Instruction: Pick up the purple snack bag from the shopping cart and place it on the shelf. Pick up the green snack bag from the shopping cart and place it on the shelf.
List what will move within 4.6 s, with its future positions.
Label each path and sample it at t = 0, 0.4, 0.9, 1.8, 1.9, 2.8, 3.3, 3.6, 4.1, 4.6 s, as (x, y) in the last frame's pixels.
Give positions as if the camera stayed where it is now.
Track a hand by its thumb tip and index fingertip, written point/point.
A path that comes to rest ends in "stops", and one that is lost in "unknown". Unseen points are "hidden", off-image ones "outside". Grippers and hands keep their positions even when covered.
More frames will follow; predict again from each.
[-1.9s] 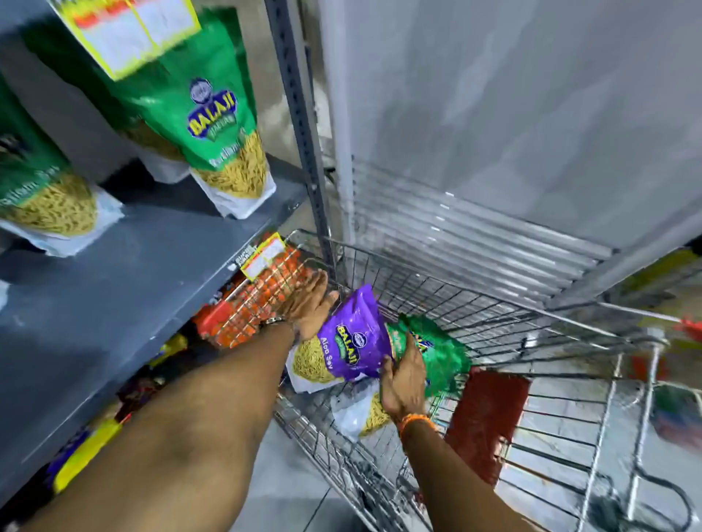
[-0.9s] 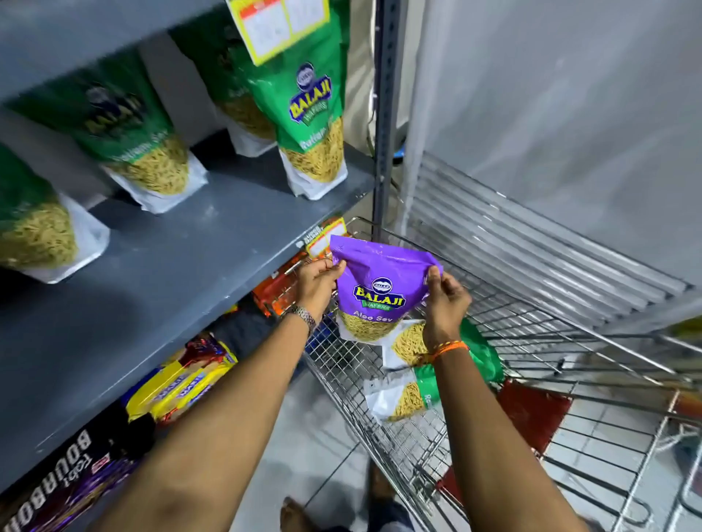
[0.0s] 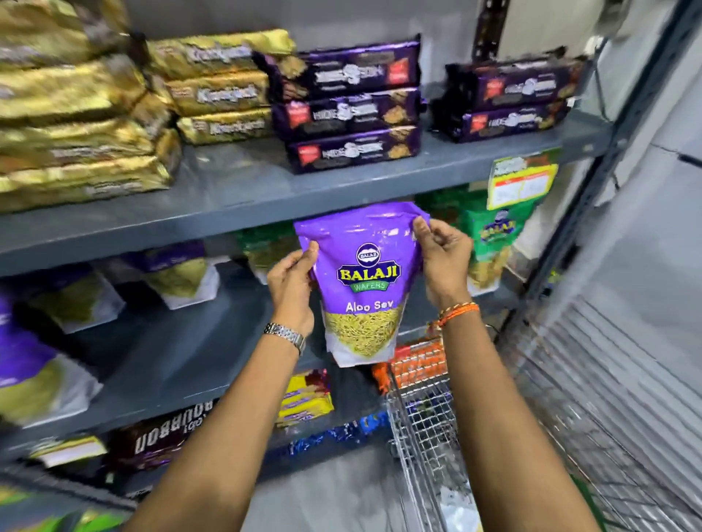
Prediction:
purple Balaji Aloo Sev bag: (364, 282) (225, 302) (155, 319) (131, 322) stops
green Balaji Ratlami Sev bag: (524, 519) (524, 519) (524, 519) (524, 519) (524, 519) (520, 524) (511, 529) (508, 508) (507, 427) (427, 293)
left hand: (312, 251)/(311, 255) (133, 276)/(134, 280) (53, 305)/(47, 311) (301, 320)/(296, 307) (352, 334)/(349, 320) outside/(469, 488) (455, 525)/(468, 483) (448, 511)/(465, 463) (452, 468)/(461, 413) (409, 351)/(391, 324)
right hand: (407, 222)/(407, 235) (238, 248)/(236, 247) (155, 274)/(159, 273) (415, 352)/(419, 340) (466, 393)/(467, 382) outside outside outside (554, 441)/(556, 440) (466, 276)/(467, 276)

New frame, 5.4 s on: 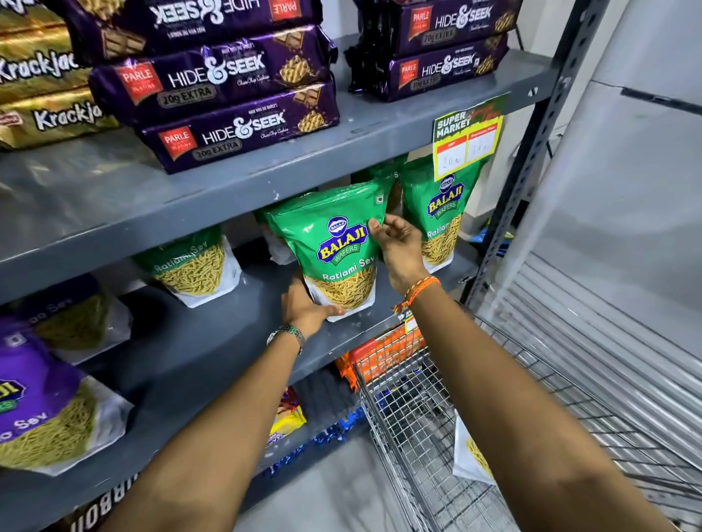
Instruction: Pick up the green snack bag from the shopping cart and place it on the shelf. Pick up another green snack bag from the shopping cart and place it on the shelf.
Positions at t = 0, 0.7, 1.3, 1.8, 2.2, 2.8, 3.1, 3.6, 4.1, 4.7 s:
green Balaji Ratlami Sev bag: (474, 452) (474, 452) (525, 455) (518, 458) (519, 457) (534, 428) (423, 364) (224, 319) (194, 319) (199, 315)
left hand: (346, 312)/(313, 285) (441, 382)/(425, 335) (472, 450)/(477, 409) (465, 458)/(475, 415) (462, 479)/(459, 436) (469, 489)/(463, 409) (389, 450)/(372, 368) (260, 386)/(220, 358) (242, 376)/(200, 350) (234, 379)/(197, 344)
right hand: (369, 229)/(371, 224) (516, 450)/(523, 443) (538, 466)/(532, 476) (537, 467)/(529, 466) (532, 466)/(530, 471) (551, 428)/(550, 419) (443, 351)/(446, 344) (241, 294)/(242, 279) (233, 304)/(255, 276) (309, 307)/(369, 265)

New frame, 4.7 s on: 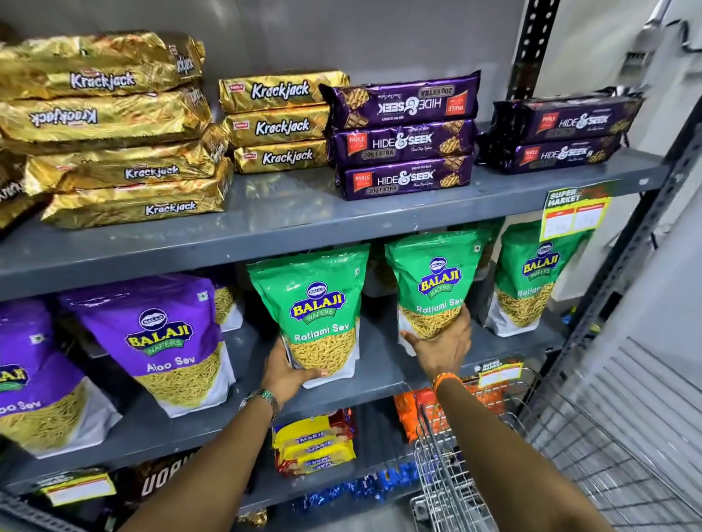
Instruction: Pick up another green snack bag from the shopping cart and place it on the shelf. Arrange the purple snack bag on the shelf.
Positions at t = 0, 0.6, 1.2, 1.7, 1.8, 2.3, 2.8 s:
purple Balaji Aloo Sev bag: (162, 344) (162, 344) (162, 344) (178, 345) (182, 343) (193, 344) (188, 344)
left hand: (326, 377)/(303, 339) (323, 381)/(302, 344) (190, 398)/(164, 384) (162, 400)/(143, 359) (164, 399)/(144, 361) (176, 400)/(149, 370) (172, 400)/(143, 369)
right hand: (400, 333)/(461, 310) (397, 337)/(456, 312) (328, 365)/(329, 344) (207, 382)/(220, 350) (209, 379)/(224, 350) (217, 377)/(229, 347) (206, 376)/(225, 342)

